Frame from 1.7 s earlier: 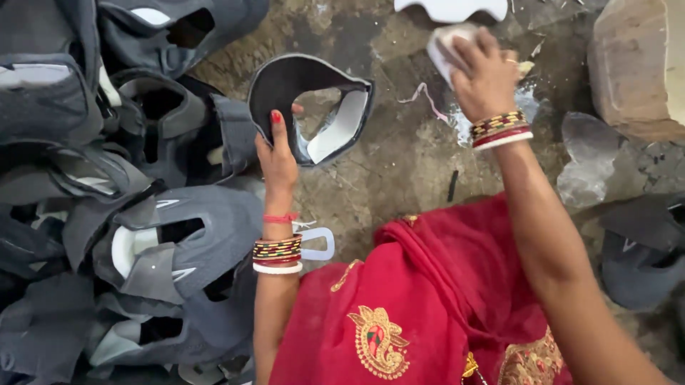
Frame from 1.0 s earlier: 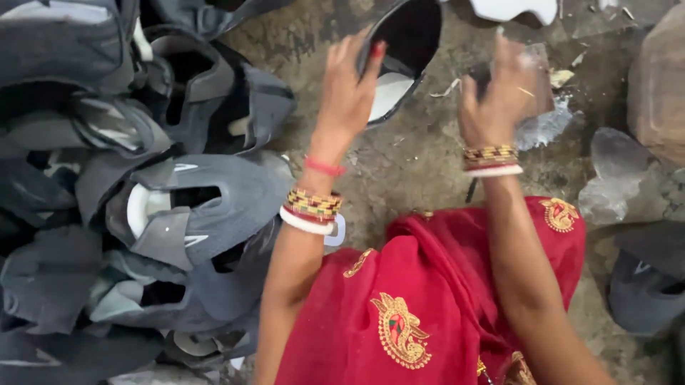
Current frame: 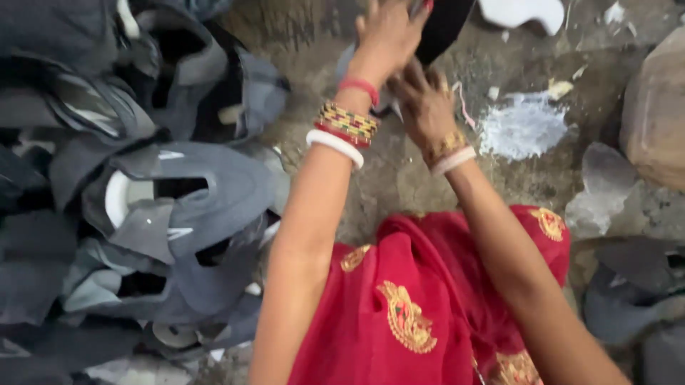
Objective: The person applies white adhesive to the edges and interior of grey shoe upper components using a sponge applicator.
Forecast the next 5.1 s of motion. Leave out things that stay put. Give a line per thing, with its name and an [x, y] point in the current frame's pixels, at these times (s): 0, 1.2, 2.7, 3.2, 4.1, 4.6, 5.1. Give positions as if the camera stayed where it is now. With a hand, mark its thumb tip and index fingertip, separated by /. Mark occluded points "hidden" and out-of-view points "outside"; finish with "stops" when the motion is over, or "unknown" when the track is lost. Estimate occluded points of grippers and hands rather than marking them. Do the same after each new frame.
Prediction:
pinkish-brown sponge applicator: [405, 88] [424, 65] [467, 85] [403, 71] [380, 43] [388, 53] [417, 33]
grey shoe upper: [415, 37] [349, 88] [367, 84] [359, 95] [352, 93] [355, 96] [366, 81]
left hand: [426, 12]/[411, 4] [371, 130]/[369, 87] [354, 120]/[360, 97] [356, 115]/[361, 99] [336, 99]/[336, 75] [338, 108]/[351, 83] [347, 111]/[347, 79]
right hand: [406, 108]/[392, 82] [451, 60]/[418, 52] [455, 104]/[469, 71] [409, 96]/[385, 67] [382, 73]/[361, 43] [390, 100]/[363, 71] [406, 79]/[390, 48]

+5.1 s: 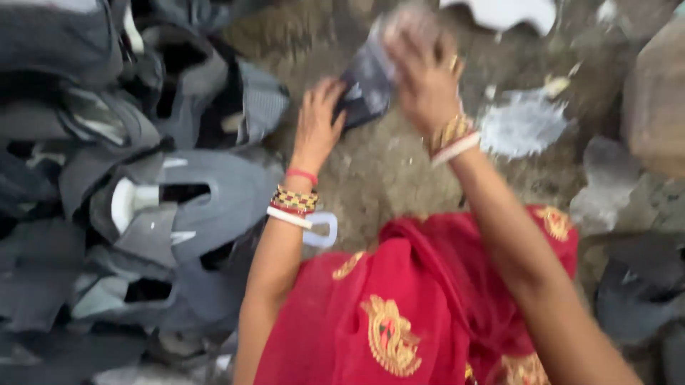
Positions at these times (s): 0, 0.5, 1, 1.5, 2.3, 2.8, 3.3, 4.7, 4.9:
pinkish-brown sponge applicator: [409, 37] [560, 125] [535, 130] [521, 123] [507, 121] stops
grey shoe upper: [362, 88] [351, 140] hidden hidden hidden hidden hidden hidden hidden
grey shoe upper: [246, 102] [246, 102] [246, 102] [246, 102] [352, 159] [343, 146] [343, 138] [350, 118] [358, 132]
left hand: [345, 117]/[343, 87] [383, 117]/[361, 94] [431, 88]/[434, 35] [242, 53]/[223, 8] [380, 152]/[373, 141] [394, 136]/[379, 131] [371, 137]/[374, 116] [359, 156]/[356, 145] [308, 177]/[311, 163]
right hand: [400, 83]/[383, 54] [502, 133]/[532, 104] [483, 138]/[507, 110] [473, 135]/[485, 112] [403, 133]/[409, 117] [413, 139]/[415, 118] [408, 138]/[412, 131] [400, 180]/[401, 154] [443, 142]/[423, 145]

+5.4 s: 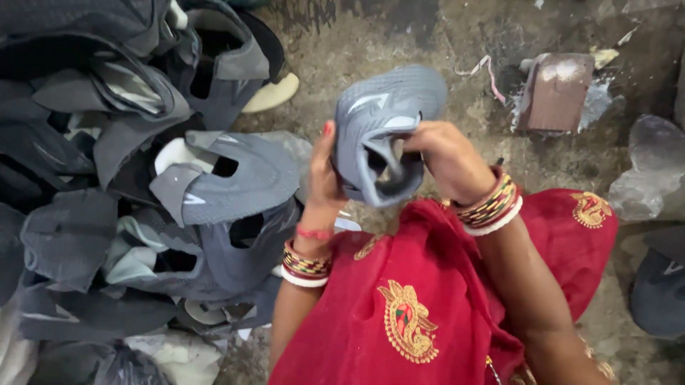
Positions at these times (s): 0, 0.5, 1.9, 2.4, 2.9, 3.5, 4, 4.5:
grey shoe upper: [387, 128] [385, 137] [406, 156] [385, 149] [387, 144] [395, 69] [389, 63] [367, 58]
left hand: [331, 130]/[354, 122] [328, 119]/[357, 112] [340, 157]/[368, 152] [334, 132]/[342, 133] [328, 159]/[337, 151] [388, 143]/[397, 131] [369, 85]/[358, 40] [350, 83]/[343, 60]
right hand: [406, 147]/[389, 144] [399, 125]/[389, 125] [406, 165]/[402, 145] [428, 199]/[399, 173] [430, 162]/[392, 151] [425, 99]/[412, 84] [423, 67]/[429, 55] [352, 88]/[358, 73]

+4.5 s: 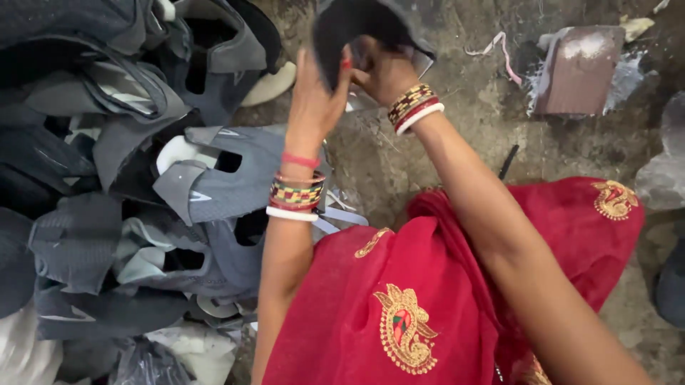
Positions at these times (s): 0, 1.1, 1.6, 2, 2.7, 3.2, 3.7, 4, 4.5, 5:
pinkish-brown sponge applicator: [578, 71] [606, 68] [543, 117] outside outside [625, 66] [644, 70] [508, 87] [405, 77] [386, 87]
grey shoe upper: [369, 37] [433, 40] [432, 35] [440, 21] [431, 23] [430, 32] [428, 42] [428, 41] [413, 45] [377, 57]
left hand: [350, 68]/[341, 42] [383, 58]/[391, 27] [402, 50]/[396, 35] [416, 35]/[403, 32] [401, 29]/[385, 22] [401, 30]/[391, 24] [397, 41]/[392, 30] [388, 50]/[392, 27] [377, 70]/[372, 56] [352, 75]/[352, 62]
right hand: [354, 72]/[360, 55] [569, 92]/[622, 44] [553, 123]/[575, 82] outside unknown

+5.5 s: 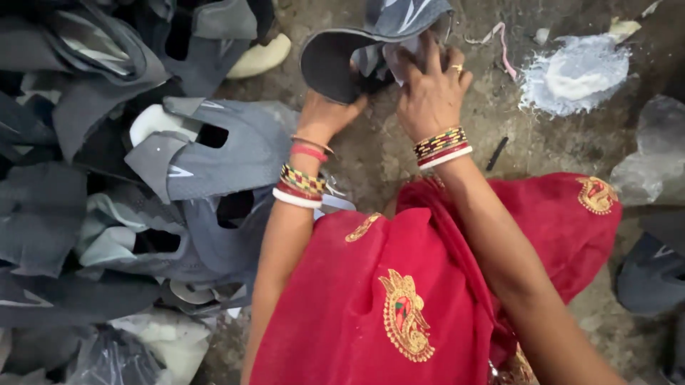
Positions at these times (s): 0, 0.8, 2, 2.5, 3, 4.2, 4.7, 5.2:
pinkish-brown sponge applicator: [410, 56] [417, 64] [409, 72] [380, 58] [372, 57] [388, 107] [410, 85] [424, 45]
grey shoe upper: [369, 45] [375, 32] [378, 40] [353, 43] [347, 43] [412, 37] [436, 13] [445, 1]
left hand: [366, 97]/[353, 60] [361, 49]/[350, 51] [355, 63]/[348, 58] [345, 72]/[341, 64] [346, 70]/[340, 59] [388, 54]/[388, 23] outside outside
right hand: [410, 89]/[402, 55] [417, 95]/[408, 60] [404, 105]/[399, 67] [371, 93]/[367, 64] [369, 93]/[362, 62] [385, 115]/[376, 88] [416, 108]/[399, 86] [427, 68]/[414, 36]

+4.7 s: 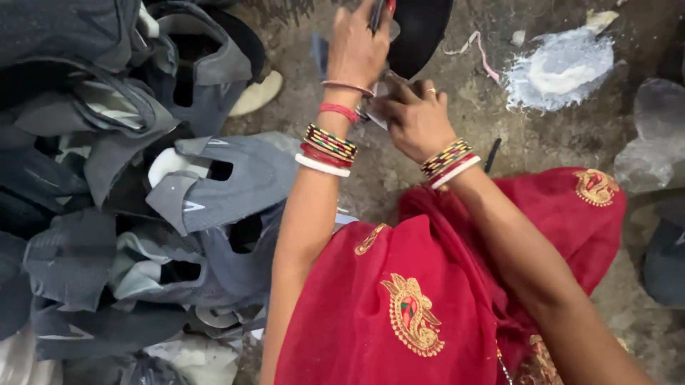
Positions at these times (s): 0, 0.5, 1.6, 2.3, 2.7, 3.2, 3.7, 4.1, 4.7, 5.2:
pinkish-brown sponge applicator: [385, 105] [392, 67] [401, 76] [440, 105] [467, 106] [509, 84] [494, 87] [493, 95] [525, 75] [511, 76]
grey shoe upper: [398, 37] [406, 26] [402, 29] [377, 40] [346, 57] [341, 54] [404, 29] hidden hidden hidden
grey shoe upper with white heel padding: [221, 183] [221, 183] [221, 183] [221, 183] [221, 183] [221, 183] [221, 183] [221, 183] [217, 191] [127, 205]
left hand: [387, 10]/[375, 6] [405, 9]/[386, 3] [399, 14]/[387, 2] [361, 29]/[361, 18] [335, 76]/[328, 55] [302, 68]/[301, 52] outside outside [315, 175]/[284, 130] [97, 191]/[83, 172]
right hand: [394, 124]/[376, 106] [399, 87]/[381, 61] [406, 82]/[390, 52] [457, 118]/[442, 82] [487, 111]/[480, 73] [531, 94]/[533, 57] [510, 96]/[513, 71] [503, 103]/[507, 74] [535, 82]/[547, 59] [524, 80]/[533, 55]

